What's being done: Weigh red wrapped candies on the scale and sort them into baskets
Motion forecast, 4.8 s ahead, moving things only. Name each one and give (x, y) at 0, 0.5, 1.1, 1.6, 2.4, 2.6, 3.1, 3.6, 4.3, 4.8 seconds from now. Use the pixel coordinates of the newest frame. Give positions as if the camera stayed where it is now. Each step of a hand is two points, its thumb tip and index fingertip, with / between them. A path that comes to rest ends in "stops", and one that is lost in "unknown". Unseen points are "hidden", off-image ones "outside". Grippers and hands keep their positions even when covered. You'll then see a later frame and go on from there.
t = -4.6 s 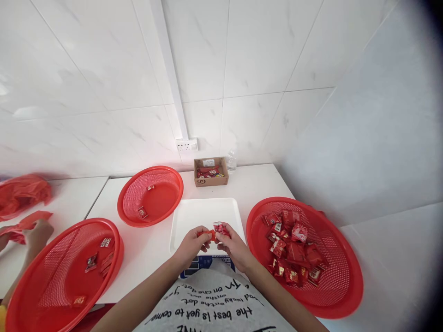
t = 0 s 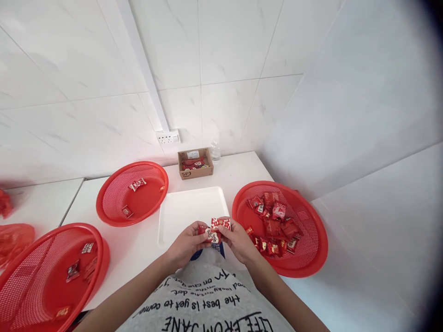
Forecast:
dark red candy with round white logo: (210, 234) (193, 223) (192, 226) (194, 227) (204, 234) (199, 237) (200, 239) (198, 240) (192, 240) (189, 240)
large pinkish red candy packet: (279, 211) (279, 211) (280, 208) (262, 212) (219, 223) (209, 226) (210, 228) (207, 225) (207, 232) (203, 211)
left hand: (211, 233)/(208, 229) (193, 221)/(191, 220) (192, 222)/(191, 218) (195, 223)/(195, 219) (209, 223)/(214, 225) (209, 224)/(209, 228) (207, 222)/(211, 230) (205, 224)/(210, 229) (206, 223)/(206, 231) (196, 228)/(195, 235)
right hand: (218, 225)/(218, 221) (218, 221)/(220, 221) (267, 213)/(273, 205) (262, 224)/(259, 215) (224, 221)/(220, 218) (209, 233)/(208, 228) (212, 232)/(213, 237) (220, 228)/(214, 216) (211, 226)/(210, 230) (240, 212)/(239, 206)

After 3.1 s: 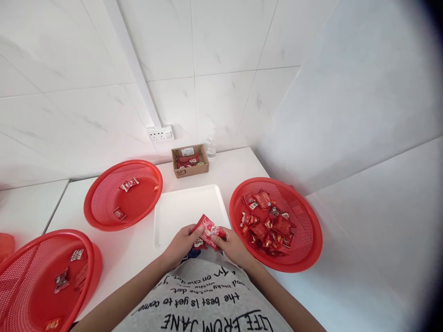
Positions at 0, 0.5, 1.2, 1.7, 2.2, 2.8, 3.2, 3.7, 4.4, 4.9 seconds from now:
dark red candy with round white logo: (199, 243) (196, 244) (190, 244) (186, 244) (191, 244) (190, 244) (190, 244) (190, 245) (190, 247) (198, 242)
large pinkish red candy packet: (208, 231) (205, 228) (205, 235) (200, 212) stops
red candy with gold patch: hidden hidden hidden hidden hidden hidden hidden hidden (273, 219) (246, 225)
left hand: (205, 225)/(209, 233) (203, 227)/(208, 231) (204, 226)/(204, 234) (193, 231)/(192, 238) (198, 231)/(196, 240) (197, 232)/(195, 240) (198, 232)/(195, 241) (198, 233)/(195, 242) (197, 234)/(195, 243) (204, 231)/(205, 238)
right hand: (210, 235)/(212, 240) (218, 229)/(212, 217) (210, 228)/(208, 232) (237, 211)/(236, 205) (270, 216)/(272, 212) (259, 222)/(263, 218) (261, 218)/(259, 219) (251, 235)/(258, 220) (268, 224)/(268, 213) (244, 225)/(241, 216)

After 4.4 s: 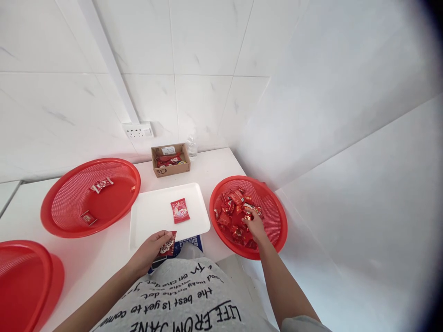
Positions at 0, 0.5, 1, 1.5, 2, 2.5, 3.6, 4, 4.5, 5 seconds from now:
dark red candy with round white logo: (167, 245) (176, 239) (168, 239) (159, 236) (160, 236) (165, 234) (176, 219) (172, 228) (179, 218) (174, 220)
small red candy: hidden hidden (178, 225) (164, 213) stops
red candy with gold patch: (248, 213) (223, 220) (191, 238) (196, 230) (188, 228) (189, 227) (211, 228) (207, 229) (206, 231) (189, 236)
left hand: (175, 232)/(173, 241) (182, 228)/(183, 235) (178, 227)/(176, 231) (165, 227)/(164, 226) (165, 231)/(163, 225) (172, 232)/(167, 223) (178, 222)/(178, 207) (173, 232)/(173, 224) (186, 226)/(183, 209) (184, 229)/(188, 226)
right hand: (243, 218)/(244, 208) (221, 220)/(219, 212) (187, 242)/(175, 229) (191, 228)/(188, 218) (193, 223)/(190, 214) (185, 232)/(186, 218) (206, 226)/(205, 218) (202, 227)/(201, 219) (201, 230)/(200, 222) (191, 235)/(189, 224)

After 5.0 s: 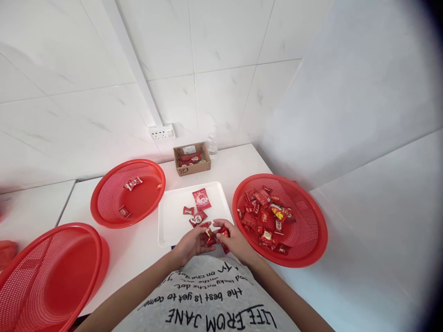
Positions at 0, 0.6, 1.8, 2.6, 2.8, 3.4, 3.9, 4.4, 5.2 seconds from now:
red candy with gold patch: (213, 234) (194, 243) (193, 237) (195, 242) (195, 241) (195, 240) (200, 242) (200, 238) (193, 245)
long red candy packet with lettering: hidden hidden hidden hidden hidden (253, 212) (221, 230) (223, 228) (248, 216)
left hand: (208, 228)/(212, 225) (199, 230)/(200, 233) (196, 222)/(198, 231) (202, 232)/(201, 238) (201, 232)/(200, 238) (205, 233)/(203, 243) (213, 230)/(212, 232) (202, 218)/(209, 227) (201, 237)/(203, 228)
right hand: (216, 234)/(213, 222) (258, 220)/(254, 209) unknown

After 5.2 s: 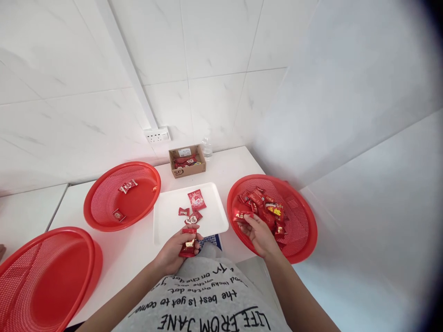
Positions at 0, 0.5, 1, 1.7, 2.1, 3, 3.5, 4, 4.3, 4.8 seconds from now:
red candy with gold patch: (188, 243) (187, 243) (191, 238) (189, 241) (189, 240) (194, 236) (193, 232) (194, 225) (192, 231) (193, 229)
red candy packet with gold picture: hidden hidden hidden hidden hidden (224, 217) (208, 230) (210, 233) (214, 222) (215, 229)
left hand: (196, 236)/(198, 228) (195, 232)/(196, 227) (199, 228)/(200, 226) (198, 230)/(199, 228) (198, 230)/(198, 228) (205, 224)/(205, 222) (205, 220)/(202, 226) (209, 220)/(206, 229) (206, 220)/(204, 232) (207, 226)/(205, 233)

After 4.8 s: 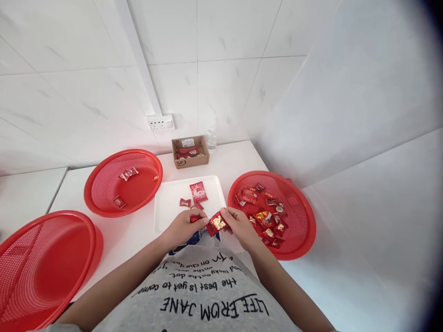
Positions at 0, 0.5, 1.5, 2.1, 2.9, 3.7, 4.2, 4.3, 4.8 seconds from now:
red candy with gold patch: (196, 220) (195, 218) (197, 228) (184, 232) (185, 233) (187, 227) (186, 229) (187, 229) (198, 226)
red candy packet with gold picture: (217, 222) (216, 220) (217, 217) (243, 213) hidden hidden hidden hidden hidden
left hand: (210, 219)/(208, 225) (209, 212)/(205, 222) (201, 209)/(207, 218) (189, 223)/(190, 220) (194, 223)/(193, 222) (195, 217)/(195, 218) (195, 218)/(194, 219) (195, 218)/(195, 219) (208, 214)/(209, 216)
right hand: (221, 208)/(224, 222) (221, 208)/(225, 222) (222, 207)/(224, 221) (250, 209)/(250, 219) (240, 200)/(244, 189) (243, 208)/(244, 199) (247, 212)/(247, 198) (251, 209)/(250, 198) (231, 211)/(230, 192)

